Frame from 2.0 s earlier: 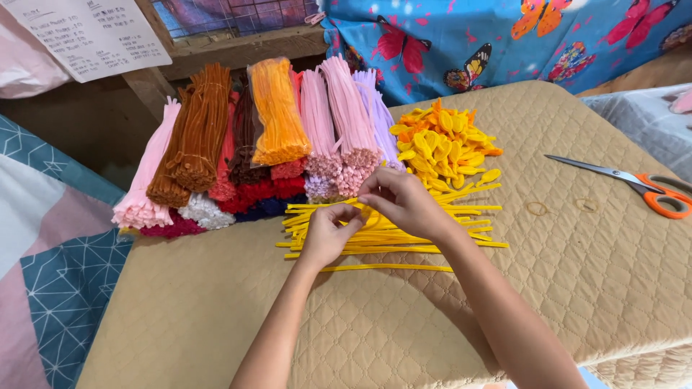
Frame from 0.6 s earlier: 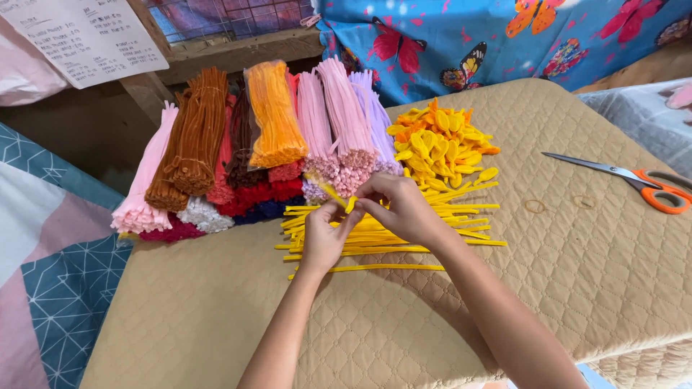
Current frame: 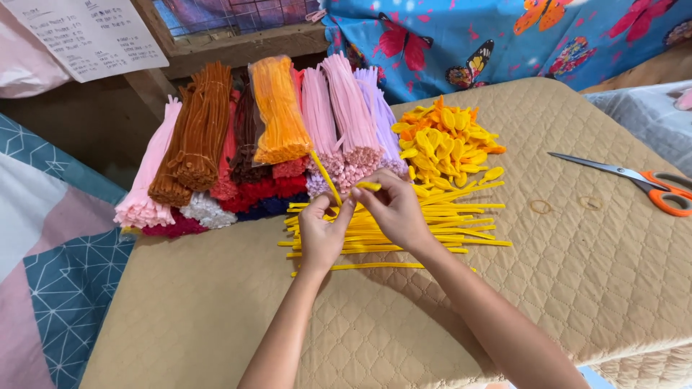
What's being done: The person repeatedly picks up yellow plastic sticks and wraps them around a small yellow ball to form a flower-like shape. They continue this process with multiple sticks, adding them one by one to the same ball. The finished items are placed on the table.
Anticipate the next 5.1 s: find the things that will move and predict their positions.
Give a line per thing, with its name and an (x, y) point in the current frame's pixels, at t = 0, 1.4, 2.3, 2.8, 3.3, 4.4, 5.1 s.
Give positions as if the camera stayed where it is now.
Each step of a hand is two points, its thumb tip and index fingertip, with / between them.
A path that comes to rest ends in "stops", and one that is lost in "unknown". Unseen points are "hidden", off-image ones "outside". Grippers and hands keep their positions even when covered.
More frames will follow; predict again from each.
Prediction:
yellow pipe cleaner: (339, 202) (356, 219) (328, 194) (333, 196) (338, 198) (344, 197) (340, 229)
left hand: (350, 200)/(352, 203) (364, 231)/(363, 231) (324, 193)/(333, 203) (338, 195)/(345, 199) (343, 197)/(347, 198) (349, 195)/(353, 195) (328, 192)/(329, 188)
right hand: (352, 190)/(351, 188) (362, 199)/(353, 192) (339, 211)/(338, 203) (356, 201)/(348, 201) (354, 197)/(358, 206) (357, 191)/(357, 192) (346, 225)/(349, 233)

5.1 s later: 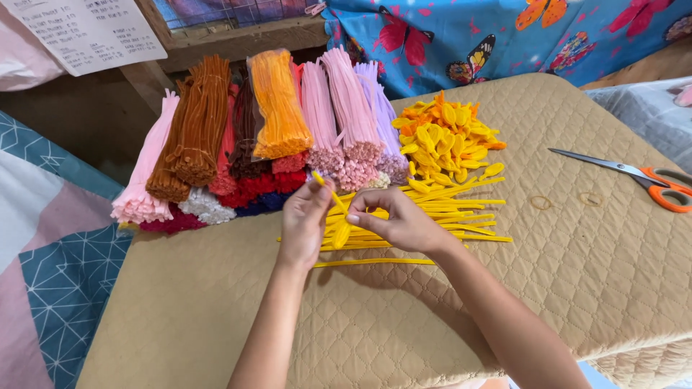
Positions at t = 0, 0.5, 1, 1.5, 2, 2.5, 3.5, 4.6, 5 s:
yellow pipe cleaner: (342, 225) (358, 221) (373, 216) (369, 209) (357, 195) (349, 187) (333, 195) stops
left hand: (330, 187)/(331, 183) (360, 206)/(361, 199) (356, 220)/(359, 218) (364, 218)/(366, 220) (353, 206)/(352, 209) (348, 196)/(349, 203) (342, 191)/(343, 195) (347, 195)/(348, 196) (346, 196)/(351, 202)
right hand: (349, 220)/(351, 228) (368, 217)/(377, 219) (377, 207)/(381, 209) (380, 196)/(380, 198) (372, 205)/(372, 197) (355, 200)/(357, 197) (349, 215)/(351, 193) (359, 203)/(355, 201) (357, 202)/(352, 199)

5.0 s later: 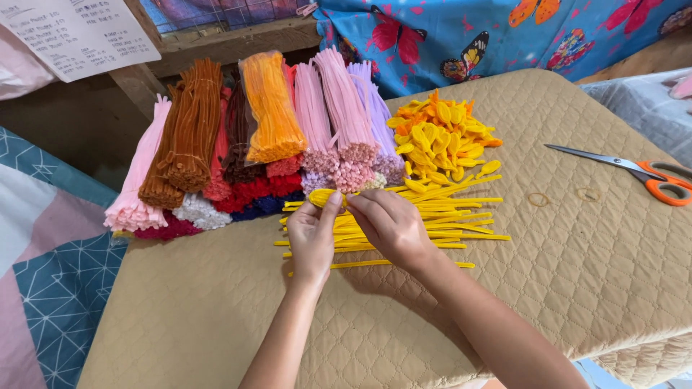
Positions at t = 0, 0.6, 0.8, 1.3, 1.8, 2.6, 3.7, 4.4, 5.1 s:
left hand: (340, 198)/(346, 203) (349, 197)/(350, 207) (339, 196)/(345, 200) (346, 199)/(349, 205) (341, 199)/(345, 201) (343, 199)/(345, 208) (340, 200)/(343, 204) (340, 200)/(344, 203) (336, 196)/(335, 186)
right hand: (352, 204)/(346, 201) (360, 202)/(356, 209) (357, 204)/(350, 192) (356, 203)/(360, 214) (356, 207)/(350, 200) (354, 207)/(354, 202) (354, 208)/(351, 200) (356, 208)/(360, 222) (351, 211)/(347, 219)

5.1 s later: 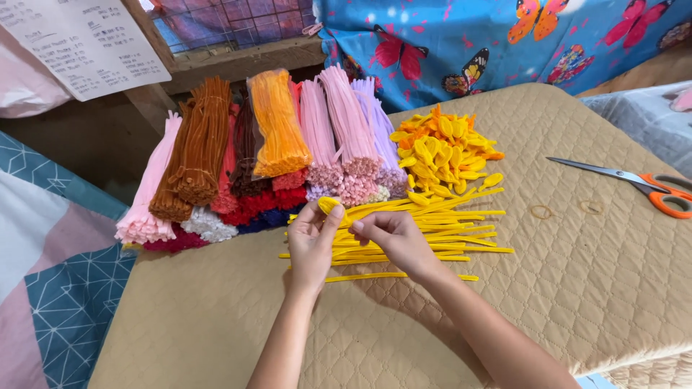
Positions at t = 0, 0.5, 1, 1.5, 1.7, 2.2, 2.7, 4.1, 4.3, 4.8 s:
yellow pipe cleaner: (334, 210) (346, 218) hidden hidden hidden hidden hidden hidden hidden hidden
yellow pipe cleaner: hidden hidden hidden hidden (427, 224) (357, 234) (325, 200) (369, 235) (369, 234) (323, 216)
left hand: (340, 209)/(339, 199) (348, 211)/(346, 205) (312, 199)/(308, 190) (301, 201)/(299, 191) (320, 203)/(326, 190) (298, 194)/(305, 188) (240, 199)/(245, 190) (363, 216)/(366, 217) (363, 217)/(366, 216) (296, 207)/(304, 206)
right hand: (354, 224)/(351, 232) (358, 232)/(354, 226) (419, 205)/(421, 200) (421, 226)/(421, 224) (413, 207)/(407, 207) (365, 239)/(363, 245) (401, 206)/(401, 202) (369, 227)/(364, 218) (367, 230)/(363, 222) (351, 241)/(359, 219)

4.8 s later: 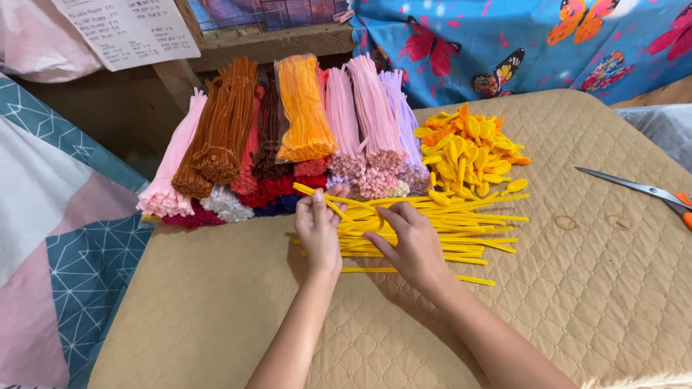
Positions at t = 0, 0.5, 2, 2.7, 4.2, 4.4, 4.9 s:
yellow pipe cleaner: (344, 204) (341, 204) (407, 195) (401, 200) (380, 203) (381, 210) (388, 211)
left hand: (318, 193)/(325, 192) (310, 193)/(316, 189) (378, 206)/(380, 200) (378, 205)/(377, 198) (365, 208)/(370, 210) (373, 212)/(378, 214) (376, 215)/(379, 213)
right hand: (370, 232)/(379, 211) (371, 229)/(376, 209) (406, 193)/(408, 202) (395, 199)/(397, 205) (391, 220)/(376, 219) (388, 215)/(382, 215) (389, 216)/(392, 222)

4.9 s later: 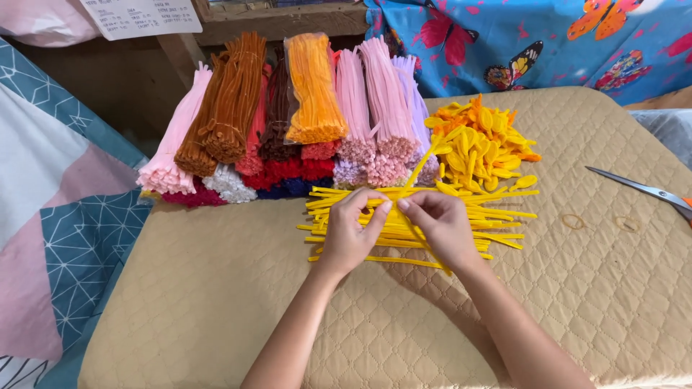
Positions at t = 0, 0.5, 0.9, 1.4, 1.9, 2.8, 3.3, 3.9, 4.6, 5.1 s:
yellow pipe cleaner: (398, 200) (398, 204) (399, 197) (408, 192) (400, 212) (390, 214) (398, 270) (392, 296) (403, 216) (403, 227)
left hand: (387, 203)/(389, 202) (388, 204)/(392, 203) (393, 203)/(395, 205) (396, 212)/(393, 190) (391, 215)/(391, 218) (389, 199)/(389, 210) (407, 253)/(405, 261) (398, 295)/(398, 289) (399, 222)/(401, 219) (398, 236)/(401, 238)
right hand: (399, 205)/(401, 211) (402, 205)/(403, 207) (401, 197)/(397, 201) (408, 199)/(409, 204) (408, 208)/(408, 213) (395, 213)/(394, 216) (414, 273)/(415, 276) (409, 292)/(416, 291) (423, 180)/(424, 181) (412, 220)/(412, 213)

